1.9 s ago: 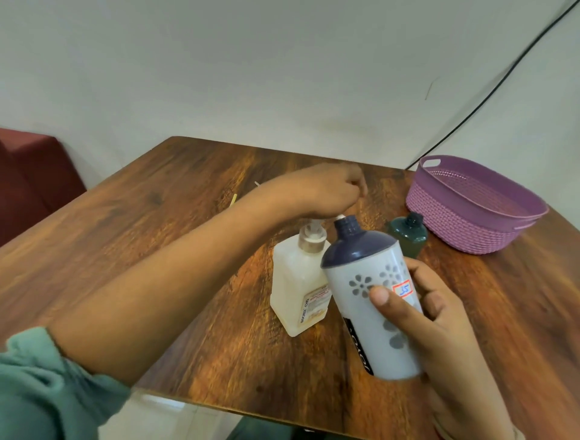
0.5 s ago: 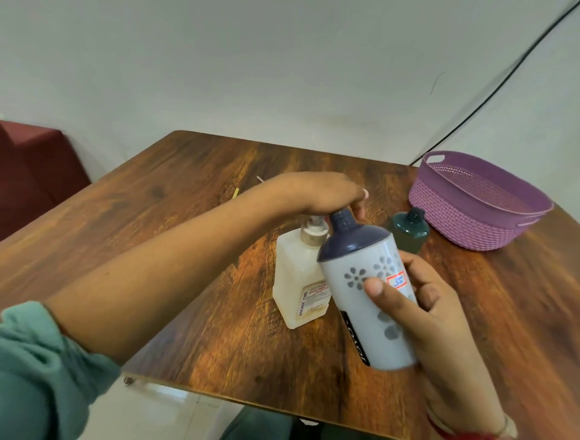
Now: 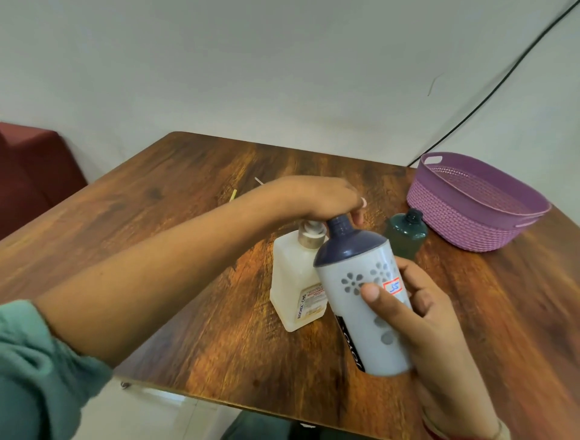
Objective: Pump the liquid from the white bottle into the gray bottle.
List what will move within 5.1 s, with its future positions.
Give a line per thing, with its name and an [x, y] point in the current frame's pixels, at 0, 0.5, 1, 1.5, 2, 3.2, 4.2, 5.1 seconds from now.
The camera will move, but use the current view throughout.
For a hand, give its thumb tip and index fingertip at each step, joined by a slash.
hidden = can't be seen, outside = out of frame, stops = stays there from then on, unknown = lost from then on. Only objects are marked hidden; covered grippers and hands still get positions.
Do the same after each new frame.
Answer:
left hand: [365, 203]/[358, 226] [366, 196]/[360, 217] [382, 192]/[364, 209] [373, 191]/[359, 194] [372, 189]/[357, 205] [379, 192]/[360, 212] [376, 201]/[353, 221] [353, 202]/[354, 224]
right hand: [364, 305]/[358, 262] [367, 301]/[359, 257] [375, 304]/[367, 259] [369, 306]/[360, 260] [369, 306]/[361, 260] [376, 302]/[363, 256] [376, 314]/[356, 261] [362, 304]/[353, 258]

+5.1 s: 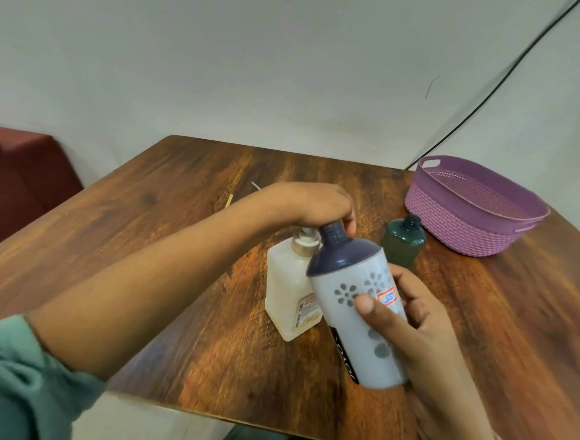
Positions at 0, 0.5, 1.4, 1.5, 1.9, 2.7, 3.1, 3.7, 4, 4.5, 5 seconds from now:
gray flower-patterned bottle with dark top: [358, 308] [355, 305] [362, 310] [364, 310] [365, 307] [364, 310] [369, 310] [370, 310] [365, 313] [368, 310] [364, 313]
left hand: [350, 210]/[352, 233] [354, 202]/[351, 225] [360, 203]/[353, 224] [367, 197]/[360, 216] [374, 198]/[360, 219] [375, 202]/[357, 224] [364, 198]/[348, 226] [376, 198]/[358, 224] [375, 199]/[358, 228] [377, 199]/[357, 223] [375, 193]/[357, 221]
right hand: [359, 323]/[350, 271] [350, 316]/[346, 269] [362, 322]/[354, 273] [362, 328]/[357, 272] [363, 323]/[356, 269] [367, 315]/[359, 275] [374, 318]/[363, 272] [368, 326]/[358, 273] [369, 326]/[358, 279] [374, 331]/[356, 273] [370, 334]/[353, 277]

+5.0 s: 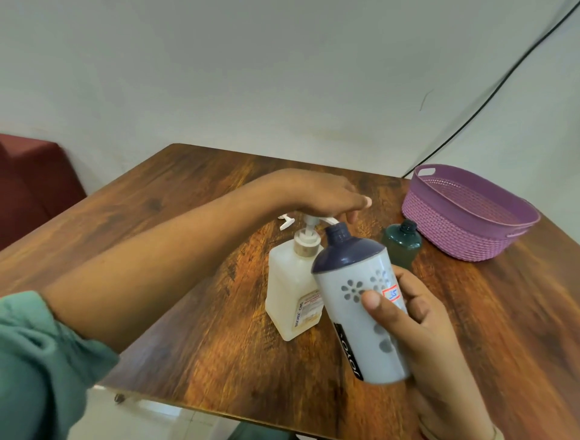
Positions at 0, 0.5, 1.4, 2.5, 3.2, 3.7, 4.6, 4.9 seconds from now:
left hand: [372, 198]/[355, 224] [363, 205]/[349, 229] [362, 208]/[355, 232] [363, 194]/[358, 219] [352, 204]/[353, 225] [358, 204]/[354, 225] [366, 187]/[357, 213] [360, 192]/[357, 219]
right hand: [367, 321]/[352, 274] [366, 332]/[347, 272] [364, 313]/[355, 272] [356, 305]/[350, 267] [357, 310]/[348, 270] [361, 312]/[353, 272] [361, 306]/[350, 265] [356, 305]/[349, 265]

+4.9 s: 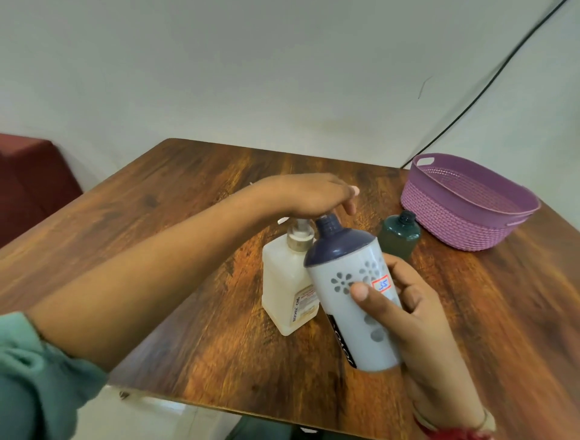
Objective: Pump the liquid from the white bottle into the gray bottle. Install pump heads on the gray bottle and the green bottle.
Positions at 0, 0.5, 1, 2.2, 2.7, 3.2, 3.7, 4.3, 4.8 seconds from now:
gray flower-patterned bottle with dark top: [353, 295] [359, 297] [358, 295] [357, 301] [362, 305] [368, 314] [368, 337] [349, 330] [340, 313]
white rectangular pump bottle: [289, 283] [289, 283] [289, 283] [289, 283] [289, 283] [289, 283] [301, 295] [312, 264] [335, 239]
left hand: [358, 186]/[356, 213] [372, 176]/[361, 203] [365, 186]/[358, 210] [366, 180]/[356, 211] [351, 107]/[365, 165] [300, 171]/[325, 180] [318, 277]/[295, 228] [326, 279]/[298, 226] [345, 260]/[324, 218]
right hand: [354, 302]/[348, 261] [360, 304]/[352, 262] [359, 302]/[352, 262] [359, 307]/[352, 266] [366, 317]/[358, 267] [374, 327]/[367, 273] [363, 364]/[376, 290] [316, 342]/[356, 291] [311, 324]/[353, 275]

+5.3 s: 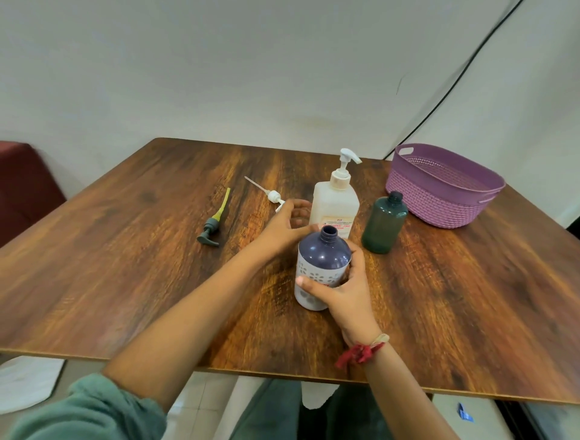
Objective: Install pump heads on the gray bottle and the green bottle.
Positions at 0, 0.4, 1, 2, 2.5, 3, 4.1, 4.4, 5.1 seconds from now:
gray flower-patterned bottle with dark top: [322, 269] [287, 259] [277, 260] stops
dark green pump head with yellow tube: [213, 223] [213, 223] [213, 223] [214, 189] [219, 181] [234, 180] [279, 214] [279, 215] [283, 203]
left hand: [319, 224]/[309, 204] [260, 232]/[274, 239] [225, 226]/[197, 213] [215, 199]/[223, 176] [214, 197]/[242, 173] [218, 190]/[255, 176] [279, 241]/[278, 199] [297, 249]/[274, 205] [298, 246]/[282, 223]
right hand: [295, 282]/[330, 237] [258, 274]/[297, 229] [257, 285]/[304, 221] [327, 243]/[342, 203] [322, 234]/[344, 199] [320, 232]/[340, 196] [280, 213]/[278, 187] [283, 215]/[276, 205] [274, 221]/[272, 202]

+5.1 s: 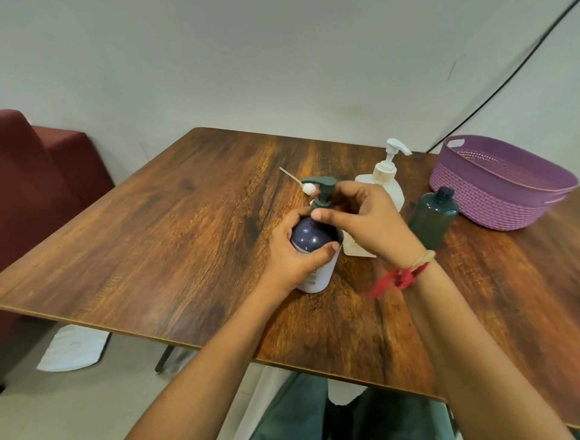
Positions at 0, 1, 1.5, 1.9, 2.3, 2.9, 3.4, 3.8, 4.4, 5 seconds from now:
left hand: [337, 240]/[320, 216] [335, 239]/[320, 212] [336, 240]/[317, 214] [332, 243]/[319, 213] [333, 241]/[319, 214] [339, 239]/[321, 213] [336, 241]/[321, 212] [333, 241]/[323, 209] [333, 246]/[312, 207] [331, 247]/[311, 206]
right hand: [313, 213]/[311, 193] [306, 217]/[316, 200] [310, 221]/[312, 203] [299, 214]/[329, 203] [302, 218]/[327, 207] [332, 215]/[346, 186] [320, 222]/[324, 195] [311, 226]/[317, 197] [304, 213]/[307, 203] [313, 216]/[311, 200]

